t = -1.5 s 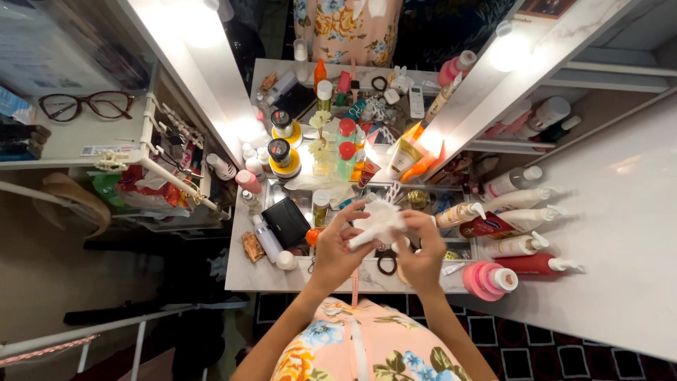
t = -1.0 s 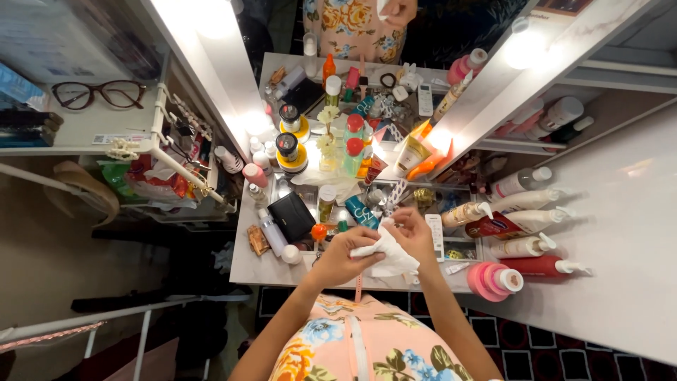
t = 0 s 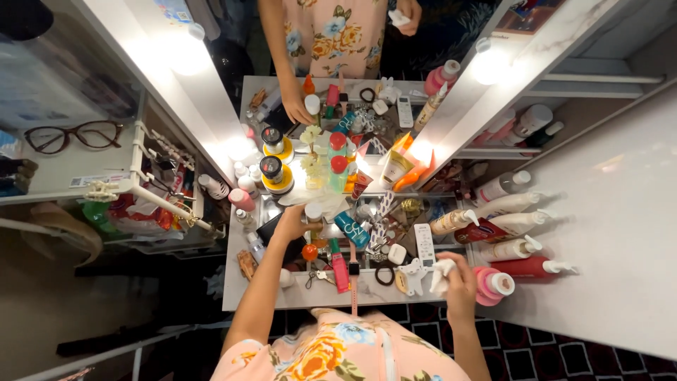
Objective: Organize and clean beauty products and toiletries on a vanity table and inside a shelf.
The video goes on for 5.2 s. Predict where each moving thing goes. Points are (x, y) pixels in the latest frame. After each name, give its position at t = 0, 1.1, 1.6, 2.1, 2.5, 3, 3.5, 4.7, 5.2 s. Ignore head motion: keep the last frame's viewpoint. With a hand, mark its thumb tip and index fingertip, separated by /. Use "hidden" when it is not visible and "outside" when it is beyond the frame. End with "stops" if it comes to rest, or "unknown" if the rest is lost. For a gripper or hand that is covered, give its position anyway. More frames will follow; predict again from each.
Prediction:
white wipe: (441, 273) (398, 211) (386, 233) (373, 247) (400, 228) (386, 228) (402, 206) (374, 242) (393, 207)
yellow-green bottle with white cap: (313, 218) (333, 244) (347, 245) (342, 249) (344, 253) (354, 265) (359, 261) (338, 231) (365, 228)
left hand: (322, 226)/(316, 207) (353, 253)/(349, 229) (366, 249)/(357, 231) (366, 250)/(355, 231) (369, 252)/(357, 232) (376, 268)/(365, 244) (380, 270)/(369, 244) (358, 237)/(345, 219) (377, 242)/(365, 210)
right hand: (448, 266)/(442, 255) (392, 213)/(388, 190) (397, 265)/(376, 249) (384, 265)/(364, 239) (404, 257)/(382, 242) (381, 259)/(371, 251) (397, 232)/(386, 228) (393, 252)/(374, 248) (398, 243)/(375, 226)

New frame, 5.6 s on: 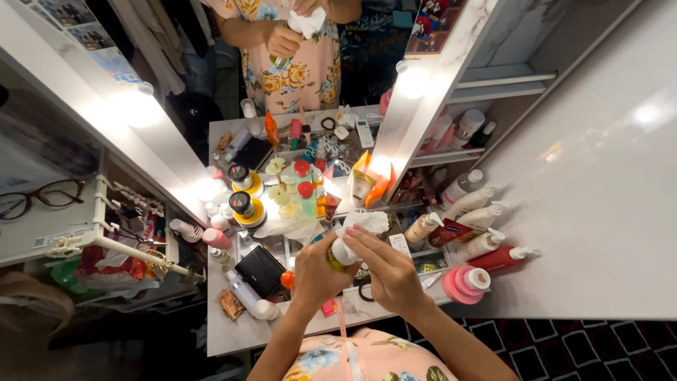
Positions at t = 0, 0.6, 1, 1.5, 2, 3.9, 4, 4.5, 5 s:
white wipe: (364, 224) (380, 243) (431, 266) (500, 205) (517, 178) (519, 166) (506, 189) (374, 211) (342, 227)
yellow-green bottle with white cap: (341, 253) (347, 251) (383, 255) (446, 219) (493, 171) hidden hidden hidden hidden
frosted white bottle: (266, 310) (266, 310) (266, 310) (266, 310) (266, 310) (266, 310) (251, 311) (250, 299) (344, 256)
left hand: (359, 261)/(344, 242) (359, 260)/(348, 240) (398, 274)/(387, 250) (448, 269)/(436, 241) (469, 241)/(429, 201) (274, 309)/(243, 278) (271, 319)/(242, 293) (275, 305)/(265, 291) (363, 263)/(350, 237)
right hand: (367, 257)/(345, 239) (390, 259)/(373, 251) (399, 282)/(402, 228) (480, 208)/(472, 157) (491, 177)/(525, 125) (530, 151)/(530, 146) (521, 172)/(521, 158) (387, 207)/(386, 194) (359, 250)/(339, 231)

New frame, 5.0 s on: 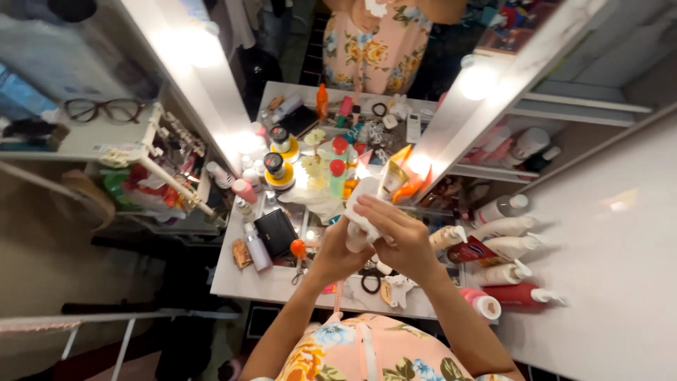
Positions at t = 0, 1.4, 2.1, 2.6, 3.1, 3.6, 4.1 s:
white wipe: (363, 206) (395, 183) (494, 245) (533, 196) (599, 68) (594, 69) (516, 162)
frosted white bottle: (358, 235) (391, 239) (463, 187) (527, 166) (597, 40) (585, 45) hidden
left hand: (374, 249)/(368, 220) (360, 186)/(391, 175) (452, 171)/(463, 160) (489, 161)/(501, 137) (353, 210)/(350, 186) (333, 213)/(331, 191) (238, 237)/(234, 233)
right hand: (373, 234)/(358, 208) (390, 223)/(389, 189) (506, 226)/(497, 223) (509, 184)/(525, 162) (567, 67)/(593, 40) (559, 71)/(587, 59) (521, 128)/(523, 133)

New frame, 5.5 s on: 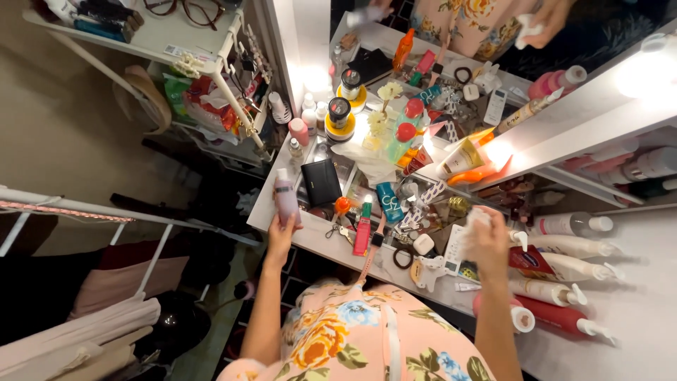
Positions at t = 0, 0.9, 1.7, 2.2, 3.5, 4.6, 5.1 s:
white wipe: (475, 224) (439, 214) (470, 219) (448, 178) (540, 208) (452, 210) (578, 267)
lavender spray bottle: (286, 199) (417, 250) (448, 222) (435, 183) (441, 178) stops
clear pump bottle with orange label: (408, 190) (408, 190) (408, 190) (408, 190) (449, 223) (431, 186) (485, 210)
left hand: (295, 215)/(295, 210) (420, 273)/(415, 234) (418, 244)/(416, 232) (364, 242)/(357, 240) (463, 244)/(457, 218) (426, 181)/(453, 183) (489, 180)/(520, 206)
right hand: (477, 219)/(475, 209) (428, 233)/(437, 204) (455, 213)/(461, 210) (441, 173)/(448, 170) (527, 219)/(543, 191) (453, 230)/(458, 201) (612, 252)/(581, 233)

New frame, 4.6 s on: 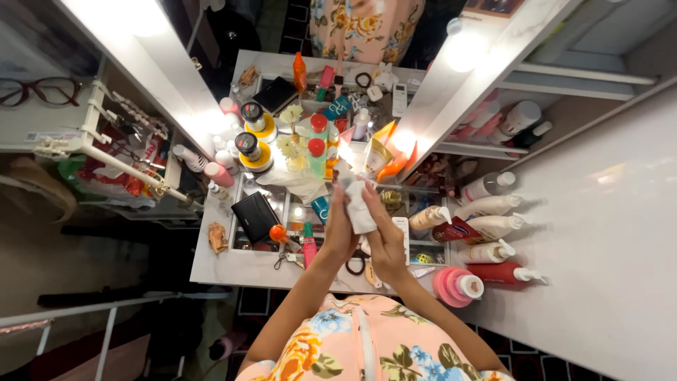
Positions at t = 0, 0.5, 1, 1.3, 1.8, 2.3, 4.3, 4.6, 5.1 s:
white wipe: (360, 210) (476, 226) (524, 187) outside (632, 12) (609, 40) hidden (352, 209) (340, 209)
clear pump bottle with orange label: (350, 190) (397, 200) (461, 201) (632, 39) (570, 34) (567, 35) hidden hidden hidden
orange spray bottle: (278, 234) (278, 234) (278, 234) (278, 234) (278, 234) (278, 234) (278, 234) (278, 234) (284, 217)
left hand: (337, 189)/(362, 183) (378, 174)/(412, 188) (415, 195)/(425, 244) (407, 224)/(422, 221) (377, 228)/(388, 210) (371, 220)/(383, 205) (244, 255)/(219, 229) (289, 259)/(262, 232) (275, 217)/(288, 206)
right hand: (367, 228)/(362, 200) (496, 204)/(468, 196) (508, 180)/(508, 169) outside (608, 6)/outside (579, 38)/(607, 11) unknown

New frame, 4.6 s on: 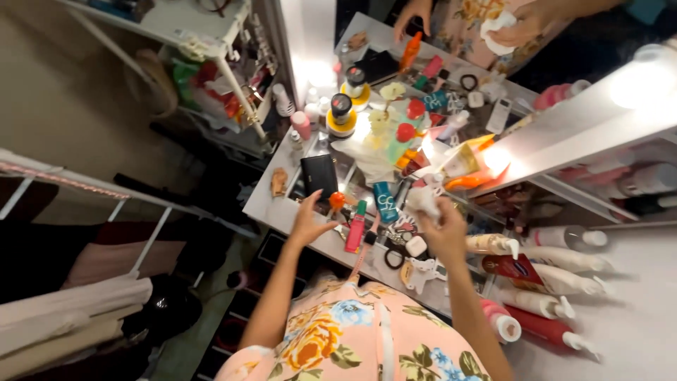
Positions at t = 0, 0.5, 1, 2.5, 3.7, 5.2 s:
white wipe: (423, 201) (408, 197) (411, 191) (344, 194) (402, 235) (545, 240)
lavender spray bottle: (423, 176) (423, 176) (423, 176) (423, 176) (423, 176) (446, 226)
orange spray bottle: (337, 201) (353, 183) (363, 175) hidden hidden hidden
left hand: (337, 223)/(321, 189) (344, 179)/(358, 174) (362, 179)/(365, 164) (186, 201)/(121, 200) (401, 234)/(410, 242) (445, 250)/(451, 227)
right hand: (423, 210)/(430, 199) (413, 202)/(411, 189) (418, 197)/(417, 183) (349, 192)/(345, 178) (395, 257)/(401, 239) (470, 230)/(473, 207)

